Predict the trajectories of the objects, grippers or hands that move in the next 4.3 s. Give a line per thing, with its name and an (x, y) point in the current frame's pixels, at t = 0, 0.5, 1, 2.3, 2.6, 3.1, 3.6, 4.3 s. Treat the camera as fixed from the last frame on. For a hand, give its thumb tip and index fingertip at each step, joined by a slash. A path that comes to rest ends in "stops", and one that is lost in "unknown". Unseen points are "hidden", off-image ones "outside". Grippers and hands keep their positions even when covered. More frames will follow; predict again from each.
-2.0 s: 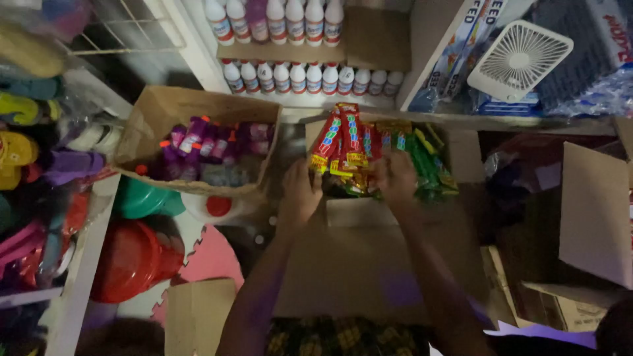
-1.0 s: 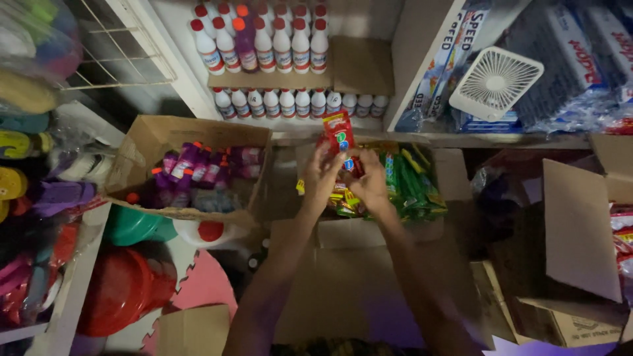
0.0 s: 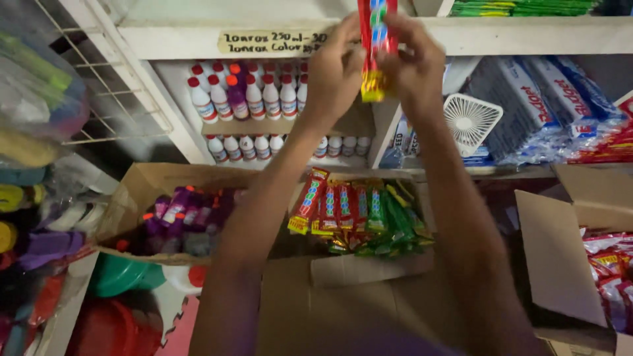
red Hapee toothpaste sachet pack: (377, 25) outside outside hidden outside outside outside outside
left hand: (362, 47)/(351, 15) (363, 22)/outside (399, 40)/(385, 0) (376, 54)/outside (374, 50)/outside (365, 48)/outside (373, 40)/outside (378, 45)/outside
right hand: (379, 55)/(388, 18) outside outside outside outside outside/(392, 0) outside outside/(385, 21)

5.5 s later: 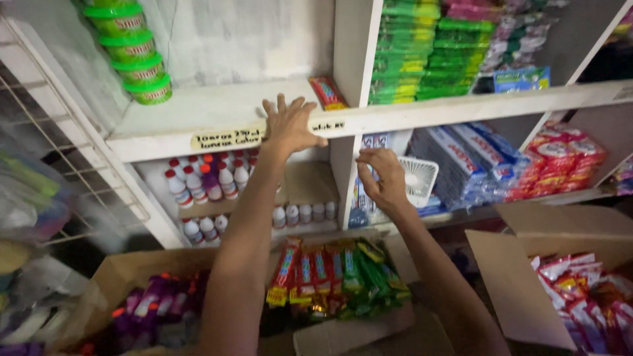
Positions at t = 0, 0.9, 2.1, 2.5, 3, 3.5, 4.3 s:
red Hapee toothpaste sachet pack: (284, 270) (292, 273) (301, 173) (300, 98) (300, 83) (306, 90) (314, 89)
left hand: (323, 152)/(314, 110) (282, 283)/(278, 274) (300, 209)/(299, 200) (299, 124)/(296, 114) (302, 95)/(306, 87) (304, 82)/(305, 82) (307, 101)/(305, 101)
right hand: (362, 166)/(360, 159) (327, 296)/(326, 282) (312, 228)/(315, 204) (320, 166)/(307, 132) (327, 122)/(305, 102) (323, 105)/(320, 93) (298, 115)/(315, 113)

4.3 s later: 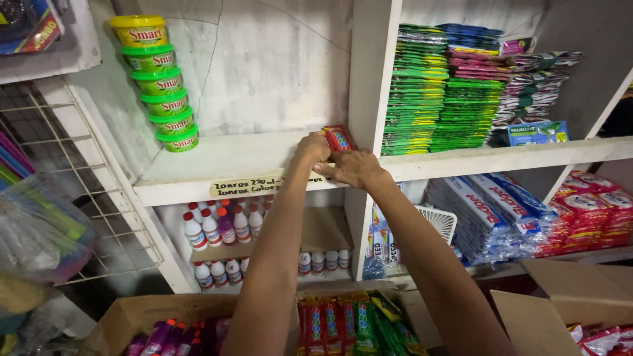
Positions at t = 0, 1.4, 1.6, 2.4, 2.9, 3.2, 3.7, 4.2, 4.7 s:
red Hapee toothpaste sachet pack: (330, 141) (317, 148) (318, 149) (320, 150) (323, 158) (318, 156) (327, 168) stops
left hand: (323, 151)/(322, 151) (333, 167)/(336, 153) (341, 165)/(338, 153) (323, 164)/(329, 157) (322, 160)/(330, 142) (343, 169)/(339, 167) (313, 143)/(309, 129) (309, 351)/(303, 339) outside/(319, 349)
right hand: (313, 169)/(331, 165) (327, 229)/(333, 203) (329, 247)/(335, 225) (328, 180)/(338, 149) (334, 240)/(340, 212) (347, 273)/(351, 250) (381, 321)/(380, 302) outside/(373, 347) outside/(334, 353)

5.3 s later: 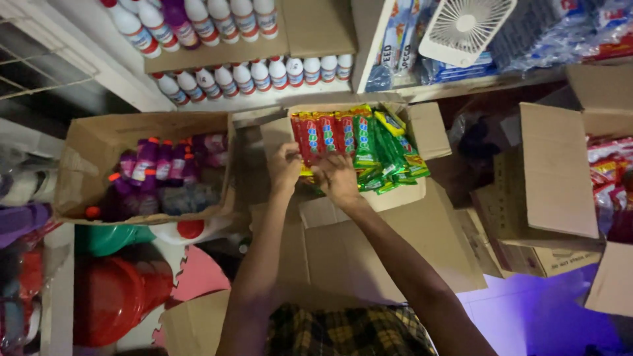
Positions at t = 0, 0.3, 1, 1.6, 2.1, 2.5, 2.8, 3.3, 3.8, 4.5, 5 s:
red Hapee toothpaste sachet pack: (312, 139) (304, 143) (305, 158) (295, 186) (284, 172) (265, 185) (215, 91) outside outside outside outside
left hand: (297, 156)/(298, 147) (297, 156)/(297, 149) (305, 159)/(304, 140) (314, 175)/(311, 149) (322, 167)/(314, 142) (323, 164)/(319, 123) (309, 119)/(295, 51) outside outside outside outside
right hand: (315, 173)/(316, 164) (326, 164)/(330, 159) (309, 184)/(312, 178) (327, 154)/(328, 133) (350, 100)/(356, 82) (348, 75)/(342, 67) (375, 15)/(354, 7) outside outside outside outside

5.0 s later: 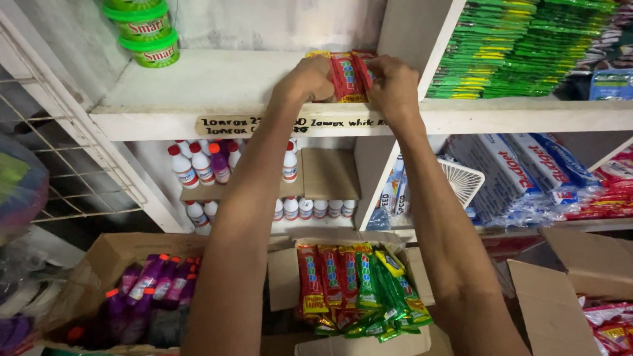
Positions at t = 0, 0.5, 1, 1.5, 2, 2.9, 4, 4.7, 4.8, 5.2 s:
red Hapee toothpaste sachet pack: (366, 74) (367, 70) (365, 71) (363, 72) (359, 79) (359, 82) (390, 94) stops
red Hapee toothpaste sachet pack: (347, 77) (347, 77) (345, 79) (343, 81) (343, 81) (340, 75) (363, 94) stops
red Hapee toothpaste sachet pack: (320, 74) (318, 70) (322, 73) (324, 74) (317, 73) (312, 71) (337, 93) stops
left hand: (329, 94)/(332, 87) (335, 104)/(337, 88) (325, 93)/(319, 92) (327, 91)/(321, 91) (340, 96)/(328, 94) (342, 102)/(345, 90) (296, 232)/(290, 219) (331, 309)/(325, 288) (329, 316)/(327, 293) (326, 315)/(324, 299)
right hand: (380, 77)/(371, 59) (377, 80)/(369, 68) (361, 94)/(355, 90) (356, 92)/(351, 92) (379, 80)/(365, 66) (378, 79)/(366, 64) (392, 208)/(386, 199) (350, 314)/(353, 294) (349, 320)/(352, 297) (334, 309)/(334, 289)

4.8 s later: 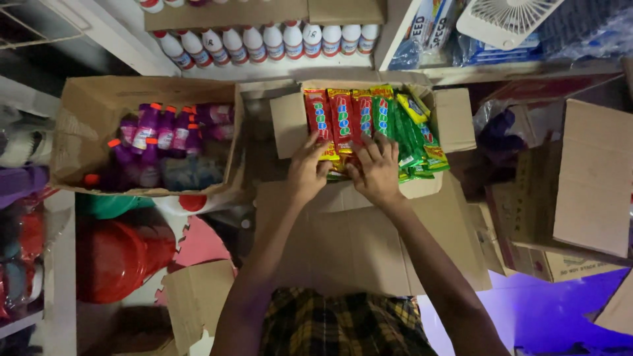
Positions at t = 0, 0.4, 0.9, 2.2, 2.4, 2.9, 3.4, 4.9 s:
red Hapee toothpaste sachet pack: (320, 122) (317, 122) (317, 117) (411, 119) (366, 161) (317, 129) (295, 104) outside
left hand: (328, 162)/(327, 139) (325, 161)/(324, 145) (325, 179)/(321, 166) (338, 138)/(323, 95) (346, 125)/(345, 81) (334, 105)/(343, 68) (266, 52)/outside outside
right hand: (348, 166)/(353, 144) (333, 156)/(334, 136) (322, 156)/(305, 136) (439, 136)/(443, 124) (377, 194)/(361, 179) (356, 150)/(357, 129) (377, 112)/(382, 92) outside

